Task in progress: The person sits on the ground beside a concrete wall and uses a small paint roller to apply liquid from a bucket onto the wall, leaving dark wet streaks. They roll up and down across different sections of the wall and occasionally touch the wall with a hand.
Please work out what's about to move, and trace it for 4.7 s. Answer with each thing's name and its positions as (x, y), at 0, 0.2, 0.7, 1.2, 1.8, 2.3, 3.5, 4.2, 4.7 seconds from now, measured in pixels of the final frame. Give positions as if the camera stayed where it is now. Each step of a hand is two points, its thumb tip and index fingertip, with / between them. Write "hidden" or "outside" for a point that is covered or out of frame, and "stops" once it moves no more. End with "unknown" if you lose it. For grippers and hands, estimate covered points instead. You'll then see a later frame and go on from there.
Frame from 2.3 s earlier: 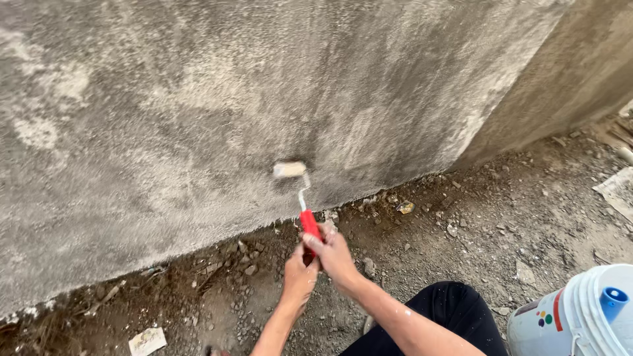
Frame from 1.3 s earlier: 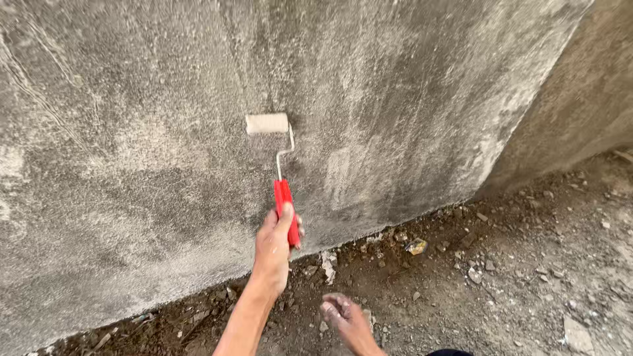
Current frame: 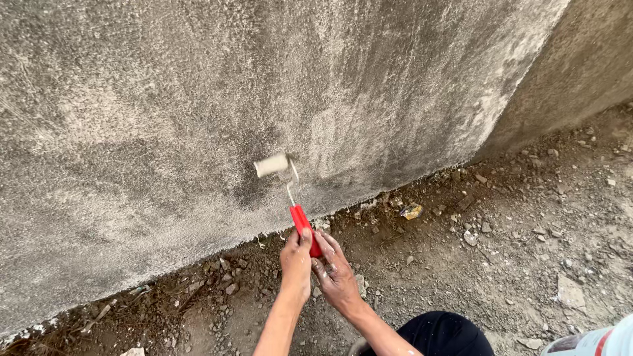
small paint roller with red handle: (295, 206) (286, 195) (278, 226) (277, 234) (271, 185) (282, 243) (275, 213) (276, 212) (283, 244)
left hand: (305, 230)/(310, 224) (293, 219)/(302, 220) (284, 249)/(292, 246) (284, 257)/(295, 257) (282, 215)/(291, 219) (287, 268)/(295, 264) (281, 234)/(288, 246) (280, 233)/(288, 241) (283, 262)/(293, 272)
right hand: (313, 263)/(316, 234) (304, 267)/(308, 237) (298, 281)/(295, 251) (298, 286)/(294, 258) (298, 281)/(301, 250) (298, 277)/(300, 253) (298, 278)/(302, 254) (300, 276)/(300, 256) (301, 273)/(301, 252)

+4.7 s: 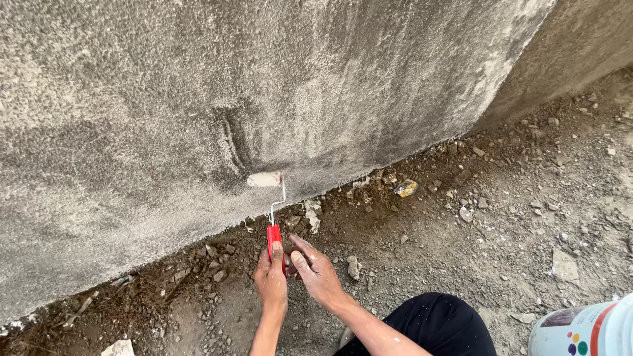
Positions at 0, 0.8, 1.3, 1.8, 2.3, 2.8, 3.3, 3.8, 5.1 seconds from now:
small paint roller with red handle: (273, 224) (274, 213) (278, 206) (272, 219) (280, 231) (312, 200) (310, 161) (312, 210) (305, 217)
left hand: (275, 243)/(285, 252) (278, 238)/(286, 236) (288, 233)/(295, 230) (283, 250)/(282, 239) (303, 258)/(296, 242) (326, 237)/(318, 217) (323, 222)/(309, 202) (332, 242)/(317, 230) (322, 252)/(307, 242)
right hand: (293, 255)/(292, 233) (289, 274)/(287, 234) (292, 266)/(290, 230) (283, 276)/(285, 234) (300, 265)/(293, 233) (324, 243)/(326, 213) (315, 211)/(326, 180) (333, 253)/(329, 235) (323, 248)/(314, 242)

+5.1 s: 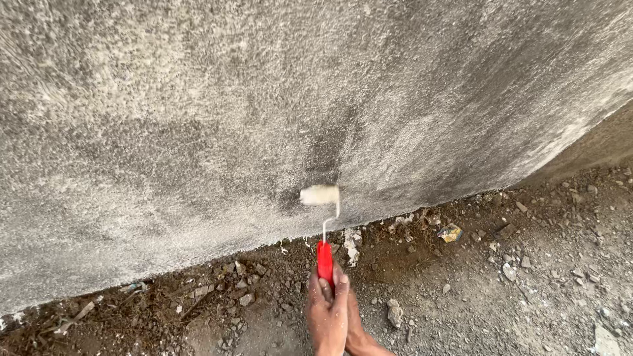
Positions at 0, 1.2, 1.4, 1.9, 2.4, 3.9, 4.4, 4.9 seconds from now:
small paint roller with red handle: (324, 239) (323, 231) (320, 236) (333, 220) (319, 236) (319, 223) (319, 226) (338, 177)
left hand: (343, 282)/(324, 268) (345, 278)/(328, 263) (338, 281)/(324, 271) (357, 284)/(330, 257) (339, 282)/(324, 268) (344, 276)/(316, 252) (341, 271)/(317, 252) (358, 263)/(330, 226)
right hand: (340, 277)/(327, 266) (328, 269)/(320, 265) (328, 275)/(319, 282) (343, 267)/(330, 267) (332, 269)/(321, 280) (335, 257)/(318, 263) (324, 267)/(319, 252) (341, 234)/(338, 219)

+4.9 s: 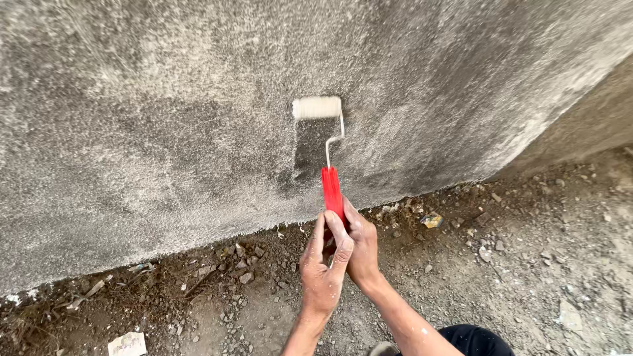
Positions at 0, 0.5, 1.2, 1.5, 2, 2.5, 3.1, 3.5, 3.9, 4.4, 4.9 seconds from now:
small paint roller with red handle: (329, 167) (318, 221) (325, 216) (347, 182) (339, 203) (323, 223) (324, 213) (316, 233) (324, 221) stops
left hand: (348, 243)/(322, 212) (325, 253)/(329, 249) (337, 251)/(340, 249) (365, 243)/(335, 219) (357, 253)/(337, 238) (351, 267)/(330, 259) (352, 263)/(327, 248) (345, 269)/(333, 261) (351, 267)/(320, 255) (353, 265)/(314, 250) (351, 266)/(310, 252)
right hand: (333, 219)/(330, 207) (333, 252)/(319, 252) (332, 247)/(327, 248) (346, 227)/(347, 233) (350, 240)/(336, 246) (333, 253)/(323, 257) (334, 247)/(324, 247) (324, 261)/(316, 266) (330, 256)/(324, 258) (324, 259)/(323, 255) (320, 257)/(318, 244)

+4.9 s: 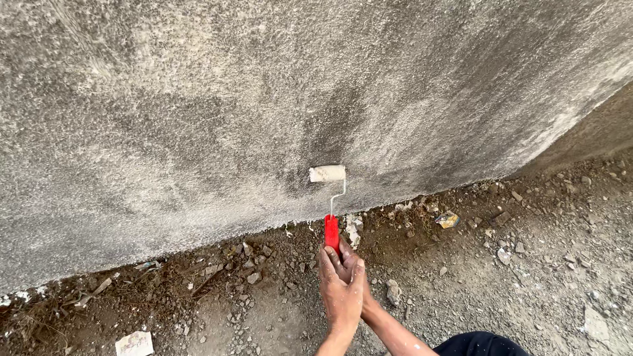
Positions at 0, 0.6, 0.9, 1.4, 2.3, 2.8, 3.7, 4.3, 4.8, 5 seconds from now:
small paint roller with red handle: (331, 214) (329, 218) (345, 196) (342, 198) (357, 167) (319, 207) (364, 171) (334, 200) (308, 218) (316, 211)
left hand: (361, 264)/(319, 249) (360, 262)/(320, 246) (373, 264)/(330, 236) (371, 269)/(327, 240) (390, 256)/(343, 218) (350, 265)/(324, 238) (370, 266)/(339, 222) (355, 266)/(332, 239) (346, 257)/(311, 249) (353, 262)/(317, 242)
right hand: (329, 255)/(327, 241) (332, 253)/(325, 248) (339, 238)/(337, 234) (335, 241)/(333, 233) (353, 209)/(351, 215) (317, 239)/(317, 246) (362, 203)/(351, 212) (335, 224)/(325, 234) (301, 232)/(298, 240) (314, 228)/(307, 237)

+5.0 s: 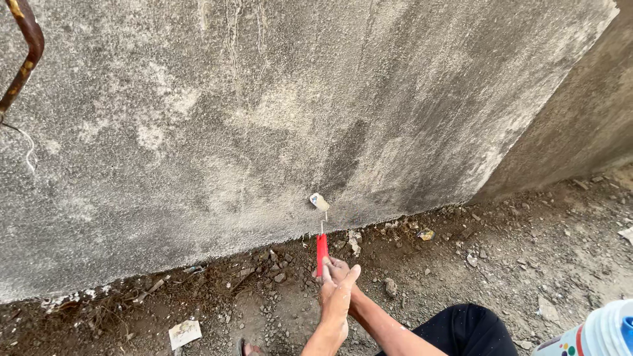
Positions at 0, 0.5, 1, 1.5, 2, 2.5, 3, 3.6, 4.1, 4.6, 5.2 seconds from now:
small paint roller with red handle: (321, 234) (339, 217) (334, 220) (318, 233) (351, 198) (352, 191) (326, 218) (341, 198) (351, 180) (332, 213) (328, 225)
left hand: (356, 270)/(322, 262) (359, 263)/(331, 247) (363, 267)/(325, 255) (351, 266)/(309, 269) (362, 258)/(330, 238) (356, 255)/(332, 242) (343, 256)/(325, 252) (353, 258)/(336, 250) (357, 254)/(346, 239) (350, 256)/(340, 247) (346, 257)/(334, 256)
right hand: (319, 251)/(313, 260) (333, 240)/(327, 249) (321, 246)/(321, 248) (297, 263)/(302, 259) (328, 226)/(330, 233) (331, 220)/(333, 223) (314, 253)/(322, 254) (328, 233)/(332, 233) (339, 219)/(343, 215) (327, 249)/(333, 249) (323, 256)/(332, 259)

